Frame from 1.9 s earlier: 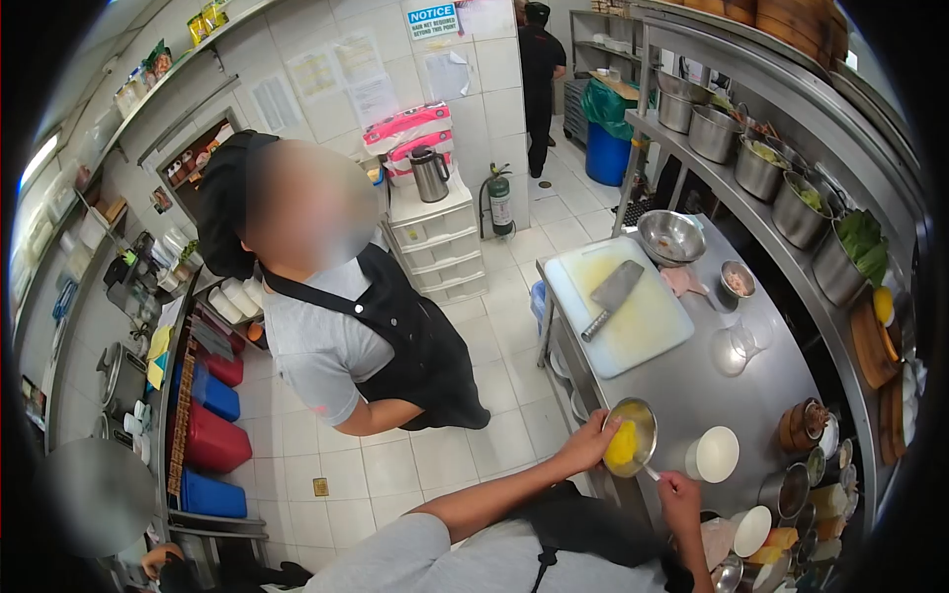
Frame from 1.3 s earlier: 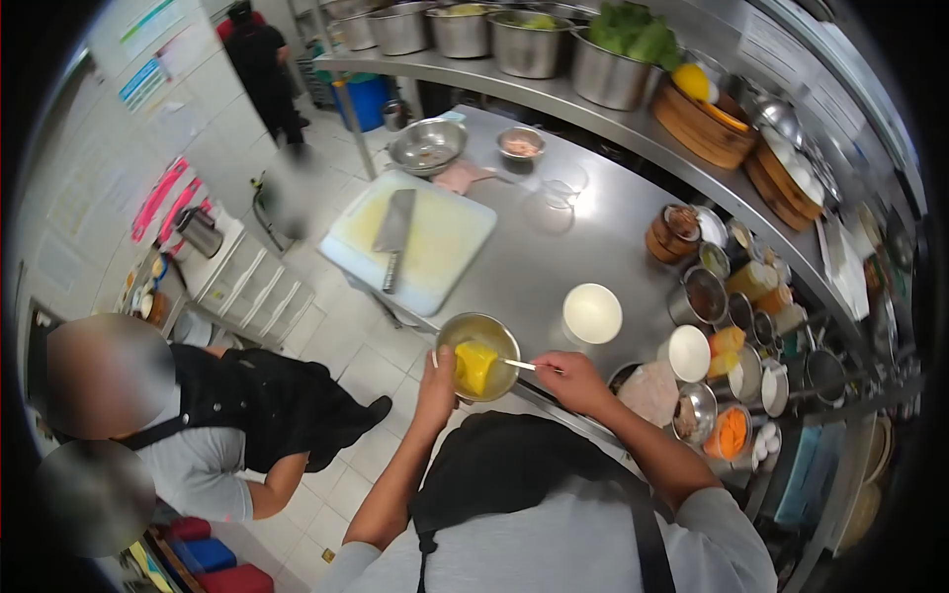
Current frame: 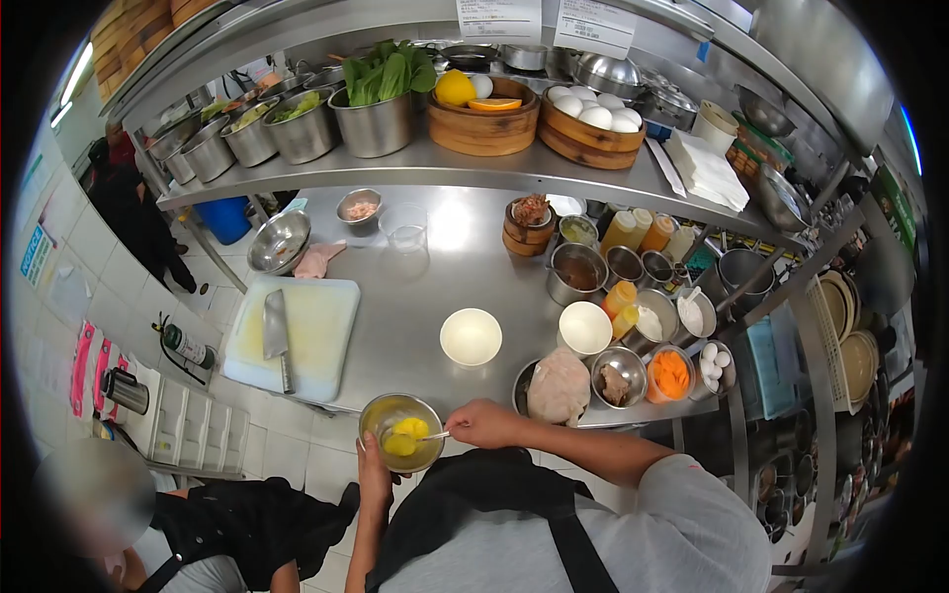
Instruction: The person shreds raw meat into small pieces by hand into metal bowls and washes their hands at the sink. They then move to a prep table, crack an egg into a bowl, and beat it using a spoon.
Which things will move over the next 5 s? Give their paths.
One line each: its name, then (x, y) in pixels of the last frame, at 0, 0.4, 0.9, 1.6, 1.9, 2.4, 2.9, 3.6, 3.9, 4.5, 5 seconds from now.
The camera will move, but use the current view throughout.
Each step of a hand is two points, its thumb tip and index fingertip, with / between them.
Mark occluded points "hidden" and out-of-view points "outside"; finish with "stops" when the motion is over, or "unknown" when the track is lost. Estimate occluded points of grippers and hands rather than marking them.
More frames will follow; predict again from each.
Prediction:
small metal bowl with egg: (400, 433) (398, 435) (389, 427) (379, 421) (377, 421) (389, 427) (381, 434) (380, 435) (381, 432) (387, 418) (387, 420)
metal spoon: (433, 436) (431, 439) (426, 425) (421, 426) (419, 427) (434, 415) (427, 420) (427, 434) (429, 434) (427, 419) (430, 425)
left hand: (367, 431)/(376, 429) (365, 435)/(377, 432) (356, 430)/(361, 427) (348, 423)/(351, 420) (348, 421)/(351, 419) (354, 422)/(360, 424) (347, 433)/(355, 433) (347, 434)/(359, 434) (350, 433)/(361, 433) (353, 419)/(358, 419) (355, 419)/(361, 423)
right hand: (454, 431)/(450, 428) (453, 434)/(449, 432) (449, 424)/(447, 422) (444, 420)/(443, 421) (444, 414)/(442, 415) (460, 408)/(461, 410) (451, 417)/(450, 418) (450, 424)/(449, 424) (450, 425)/(449, 425) (450, 412)/(448, 412) (450, 414)/(448, 415)

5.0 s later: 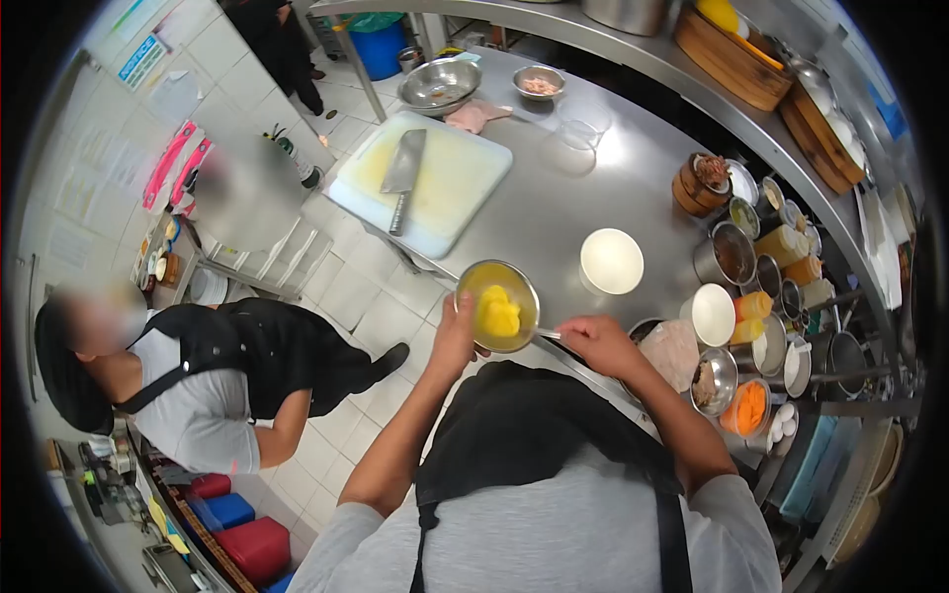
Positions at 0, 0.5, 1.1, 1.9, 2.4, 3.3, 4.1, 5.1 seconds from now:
small metal bowl with egg: (497, 305) (483, 311) (451, 314) (448, 277) (496, 259) (511, 168) (525, 119) (525, 119)
metal spoon: (540, 332) (525, 338) (495, 316) (476, 301) (523, 282) (514, 177) (529, 106) (527, 123)
left hand: (466, 290)/(464, 296) (448, 298)/(449, 300) (409, 305)/(412, 310) (411, 265)/(422, 274) (468, 231)/(456, 246) (489, 136)/(494, 153) (494, 105)/(488, 108) (529, 124)/(534, 124)
right hand: (568, 331)/(563, 330) (558, 333)/(555, 338) (521, 323)/(518, 323) (501, 298)/(498, 299) (554, 291)/(548, 291) (536, 180)/(536, 186) (537, 120)/(542, 123) (904, 226)/(905, 223)

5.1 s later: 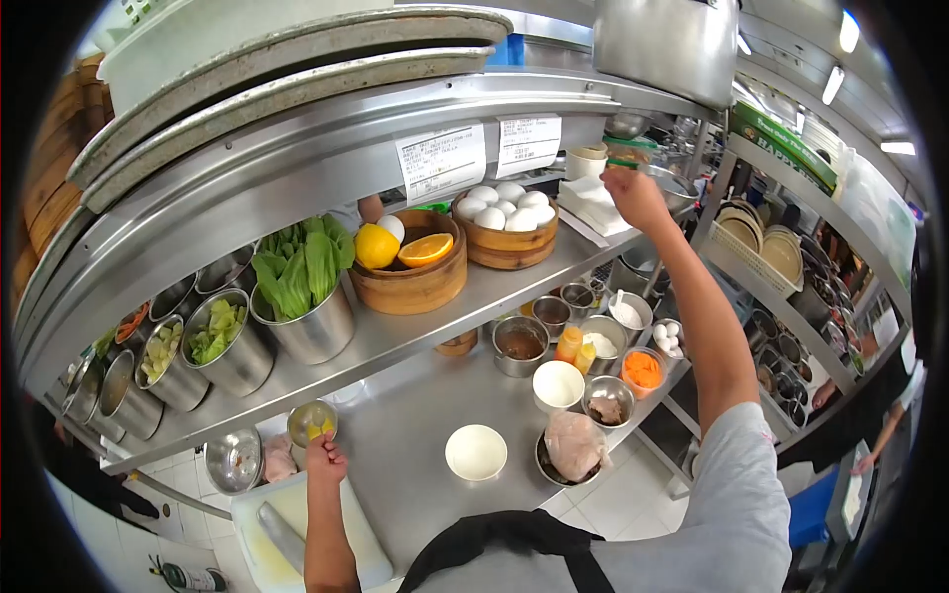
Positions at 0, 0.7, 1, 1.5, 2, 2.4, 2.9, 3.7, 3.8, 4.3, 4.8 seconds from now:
metal spoon: (322, 436) (334, 450) (341, 458) (301, 558) outside outside outside outside outside outside outside
white paper napkin: (593, 194) (635, 224) (484, 427) (320, 538) outside outside (243, 535) (304, 585) (297, 567) outside outside
left hand: (323, 435)/(326, 432) (334, 434)/(344, 431) (349, 474)/(361, 471) (327, 583)/(345, 578) outside outside outside outside outside outside outside
right hand: (607, 187)/(604, 180) (672, 225)/(664, 203) (497, 400)/(472, 408) (315, 515)/(295, 532) outside outside (226, 515)/(215, 522) (319, 587)/(293, 581) (309, 570)/(288, 566) outside outside

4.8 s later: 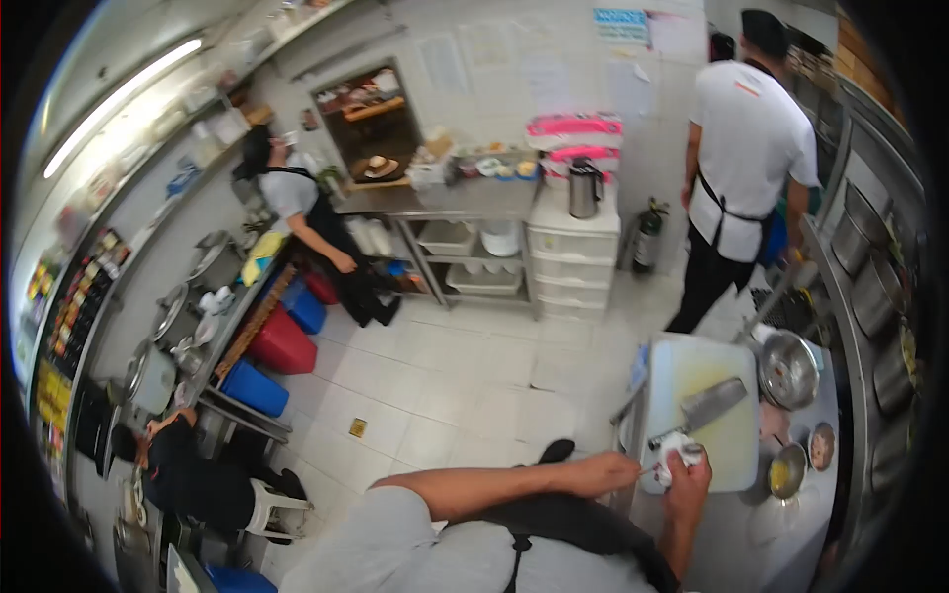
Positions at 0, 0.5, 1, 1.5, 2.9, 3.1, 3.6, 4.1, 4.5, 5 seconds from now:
metal spoon: (649, 468) (621, 339) (611, 284) (670, 346) hidden hidden hidden hidden hidden hidden
white paper napkin: (676, 452) (738, 350) (739, 246) hidden hidden hidden hidden hidden hidden hidden
left hand: (633, 474)/(624, 486) (603, 349)/(598, 362) (608, 286)/(608, 298) (663, 353)/(657, 367) outside outside outside outside outside outside
right hand: (672, 450)/(678, 439) (748, 330)/(740, 339) (724, 267)/(733, 256) (633, 413)/(637, 410) unknown

